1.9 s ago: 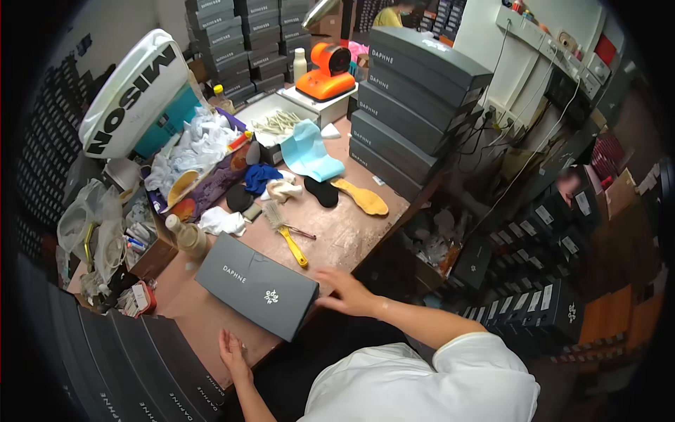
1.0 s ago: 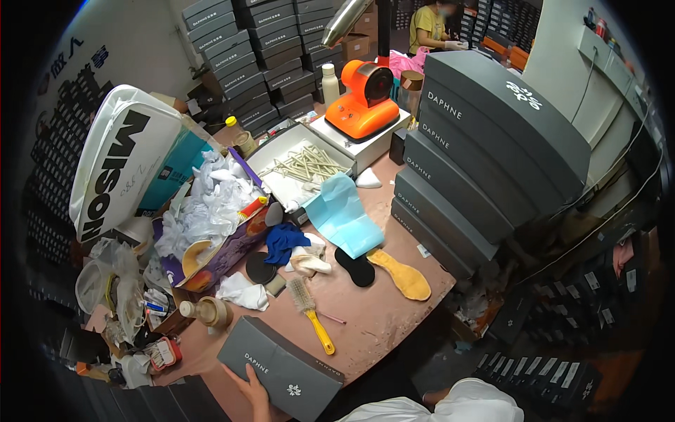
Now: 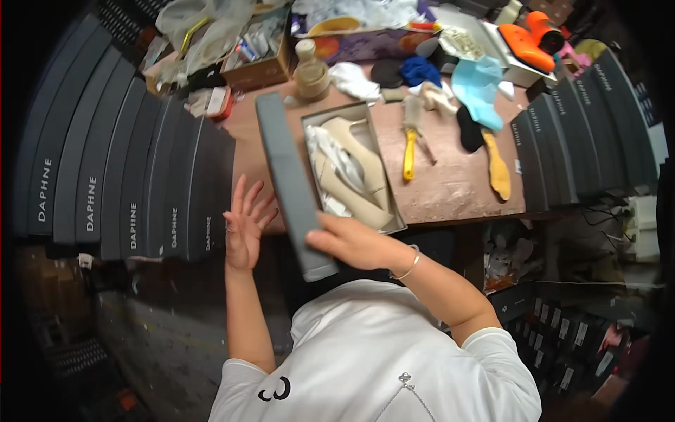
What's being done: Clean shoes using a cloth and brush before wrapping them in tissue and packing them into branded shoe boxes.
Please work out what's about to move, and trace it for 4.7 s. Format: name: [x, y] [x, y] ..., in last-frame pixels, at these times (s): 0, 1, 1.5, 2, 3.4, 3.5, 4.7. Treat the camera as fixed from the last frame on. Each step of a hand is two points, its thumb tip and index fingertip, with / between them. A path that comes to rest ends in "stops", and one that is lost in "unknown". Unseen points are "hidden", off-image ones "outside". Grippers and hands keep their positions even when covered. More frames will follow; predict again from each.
grey DAPHNE shoe box lid: [293, 185] [262, 188] stops
cream high-heeled shoe: [361, 158] [358, 152] [342, 245] [328, 215] [256, 196] stops
cream high-heeled shoe: [348, 197] [348, 197] [348, 197] [348, 197] [304, 178] [313, 182] [324, 197]
small white paper wad: hidden [380, 155] [349, 229] [384, 168] [251, 180] stops
crumpled white tissue sheet: hidden hidden hidden hidden [310, 159] [315, 160] [338, 189]
left hand: [235, 213]/[245, 179] [319, 105]/[328, 100] [325, 199]/[364, 198] [297, 181]/[342, 180] [298, 181]/[333, 169] [297, 179]/[334, 167] [302, 194]/[340, 183]
right hand: [316, 235]/[311, 217] [372, 134]/[359, 130] [365, 247]/[338, 217] [375, 181]/[383, 159] [339, 217]/[337, 193] [336, 206]/[333, 179] [351, 203]/[341, 162]

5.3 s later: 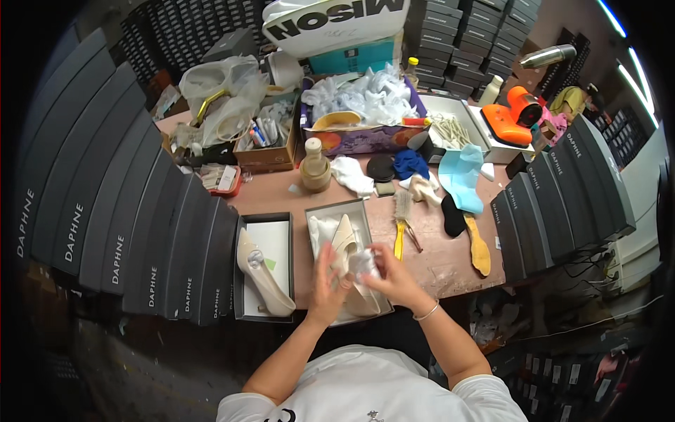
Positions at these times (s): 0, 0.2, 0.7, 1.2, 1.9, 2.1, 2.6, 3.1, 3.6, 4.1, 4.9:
crumpled white tissue sheet: [363, 265] [354, 285] [357, 295] [341, 291] [342, 273] [332, 271] [333, 281] [346, 281] [347, 298] [372, 278] [373, 255]
left hand: [347, 264]/[331, 244] [355, 290]/[352, 271] [338, 276]/[353, 285] [317, 271]/[332, 283] [341, 269]/[345, 268] [321, 261]/[330, 267] [304, 227]/[310, 229] [294, 248]/[309, 241] [359, 276]/[363, 258] [332, 329]/[334, 313] [290, 272]/[300, 266]
right hand: [364, 277]/[366, 251] [359, 300]/[357, 276] [381, 295]/[370, 287] [359, 295]/[347, 283] [355, 292]/[364, 269] [358, 290]/[362, 281] [387, 306]/[392, 265] [382, 269]/[376, 257] [377, 286]/[372, 241] [419, 201]/[415, 192] [454, 205]/[447, 199]

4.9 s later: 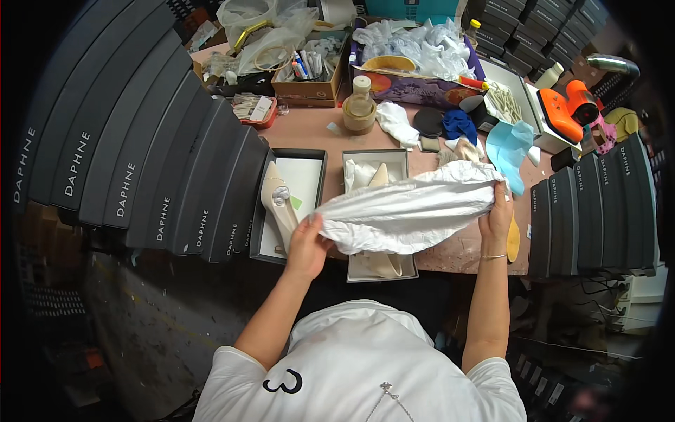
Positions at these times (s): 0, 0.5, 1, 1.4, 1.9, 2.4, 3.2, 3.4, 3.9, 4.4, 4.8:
crumpled white tissue sheet: [409, 211] [400, 204] [407, 213] [404, 215] [361, 232] [356, 219] [373, 221] [373, 227] [372, 224] [377, 217] [429, 217]
crumpled white tissue sheet: hidden hidden hidden hidden [436, 231] [463, 255] [549, 125] [421, 61] [412, 77] [427, 64] [427, 64]
left hand: [317, 214]/[329, 209] [329, 232]/[329, 228] [361, 247]/[358, 228] [348, 246]/[355, 245] [303, 224]/[312, 218] [393, 242]/[399, 186] [389, 236]/[393, 201] [389, 242]/[394, 206] [395, 233]/[395, 206] [379, 194]/[376, 181] [371, 184]/[375, 177]
right hand: [500, 180]/[494, 171] [473, 155]/[493, 145] [375, 260]/[378, 253] [369, 263]/[373, 262] [472, 236]/[462, 224] [494, 229]/[488, 212] [537, 113]/[537, 99] [417, 49]/[418, 47] [398, 54]/[396, 53] [447, 237]/[453, 228] [454, 270]/[462, 244]

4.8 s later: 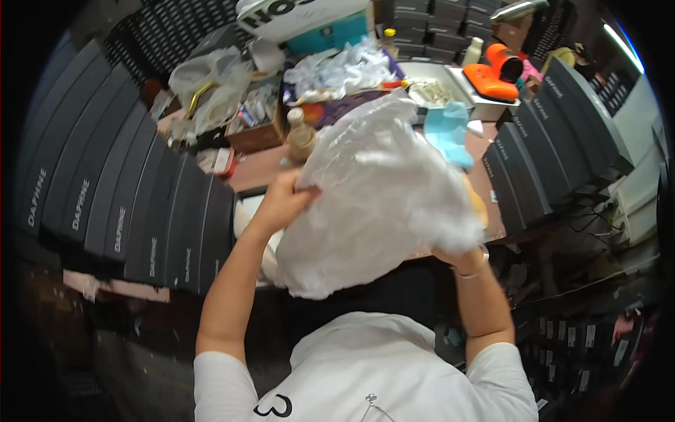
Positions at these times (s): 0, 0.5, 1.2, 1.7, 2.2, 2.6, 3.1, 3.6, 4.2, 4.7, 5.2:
cream high-heeled shoe: [334, 201] [334, 201] [334, 201] [334, 201] [334, 201] [334, 201] [334, 201] [334, 201] [341, 231] [342, 228] [336, 229]
crumpled white tissue sheet: [369, 200] [340, 217] [355, 243] [369, 234] [359, 261] [353, 250] [359, 250] [333, 255] [408, 251] [376, 234] [337, 213]
left hand: [318, 191]/[321, 185] [300, 201]/[321, 158] [335, 229]/[344, 208] [352, 242]/[353, 230] [348, 266]/[351, 234] [328, 252]/[344, 239] [334, 252]/[337, 238] [339, 257]/[334, 246] [349, 236]/[330, 224] [334, 237]/[318, 210] [336, 242]/[321, 207]
right hand: [401, 234]/[396, 207] [374, 195]/[371, 183] [380, 247]/[355, 225] [380, 231]/[364, 207] [371, 284]/[354, 216] [380, 263]/[367, 241] [370, 242]/[372, 233] [331, 284]/[334, 234] [410, 254]/[408, 240] [334, 218]/[333, 200] [339, 230]/[335, 204]

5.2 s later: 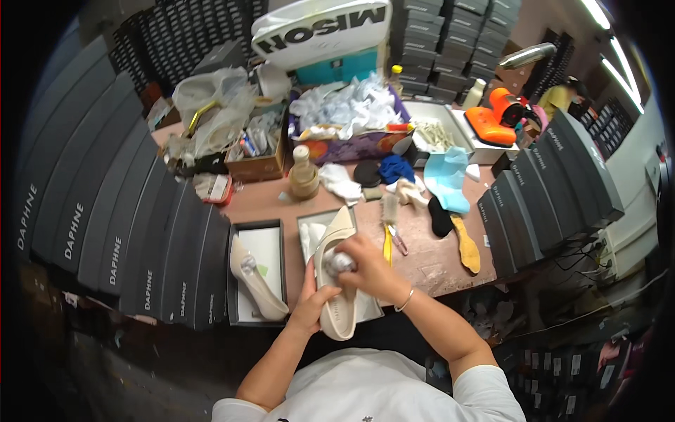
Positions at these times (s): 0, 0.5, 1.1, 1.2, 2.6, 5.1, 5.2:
cream high-heeled shoe: [255, 280] [255, 280] [255, 280] [255, 280] [260, 287] [331, 296] [312, 294]
cream high-heeled shoe: [336, 275] [352, 281] [340, 284] [340, 282] [341, 270] [332, 264] [332, 264]
beige cleaning cloth: [409, 193] [409, 193] [409, 193] [409, 193] [409, 193] [354, 244] [340, 188]
left hand: [337, 289]/[321, 252] [350, 298]/[326, 261] [344, 309]/[316, 273] [346, 307]/[316, 273] [275, 292]/[246, 265] [313, 270]/[341, 266] [293, 271]/[324, 263]
right hand: [341, 278]/[338, 252] [349, 270]/[350, 239] [333, 263]/[330, 227] [332, 262]/[330, 227] [337, 291]/[345, 276] [350, 253]/[346, 240] [339, 195]/[331, 181]

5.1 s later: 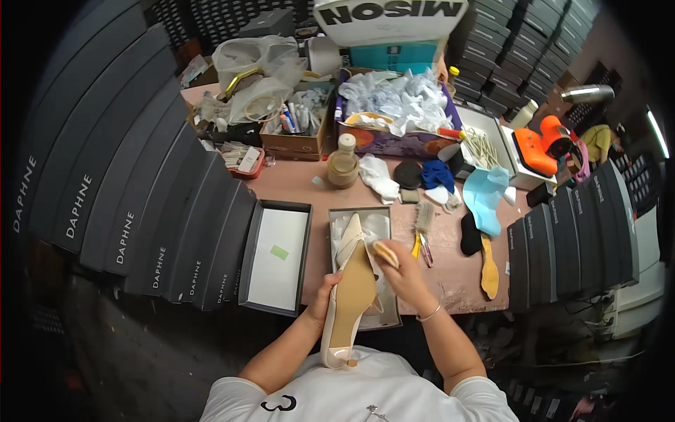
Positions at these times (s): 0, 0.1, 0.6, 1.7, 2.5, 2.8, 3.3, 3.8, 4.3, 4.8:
cream high-heeled shoe: [350, 301] [329, 295] [316, 288] [301, 309] [327, 345] [323, 342] [321, 346] [326, 349] [328, 346] [321, 350]
beige cleaning cloth: [385, 253] [381, 191] [342, 151] [347, 225] [336, 292] [319, 314] [317, 334] [327, 345] [326, 351] [315, 335]
left hand: [337, 272]/[365, 269] [317, 270]/[348, 264] [302, 268]/[336, 267] [288, 278]/[325, 281] [304, 314]/[339, 318] [300, 310]/[335, 311] [301, 314]/[333, 314] [306, 323]/[337, 319] [303, 319]/[342, 321] [301, 322]/[334, 318]
right hand: [378, 260]/[376, 246] [378, 197]/[372, 181] [345, 161]/[341, 138] [351, 240]/[350, 221] [328, 318]/[332, 312] [319, 332]/[318, 323] [327, 326]/[330, 320] [334, 355]/[335, 346] [335, 349]/[339, 345] [328, 322]/[327, 309]

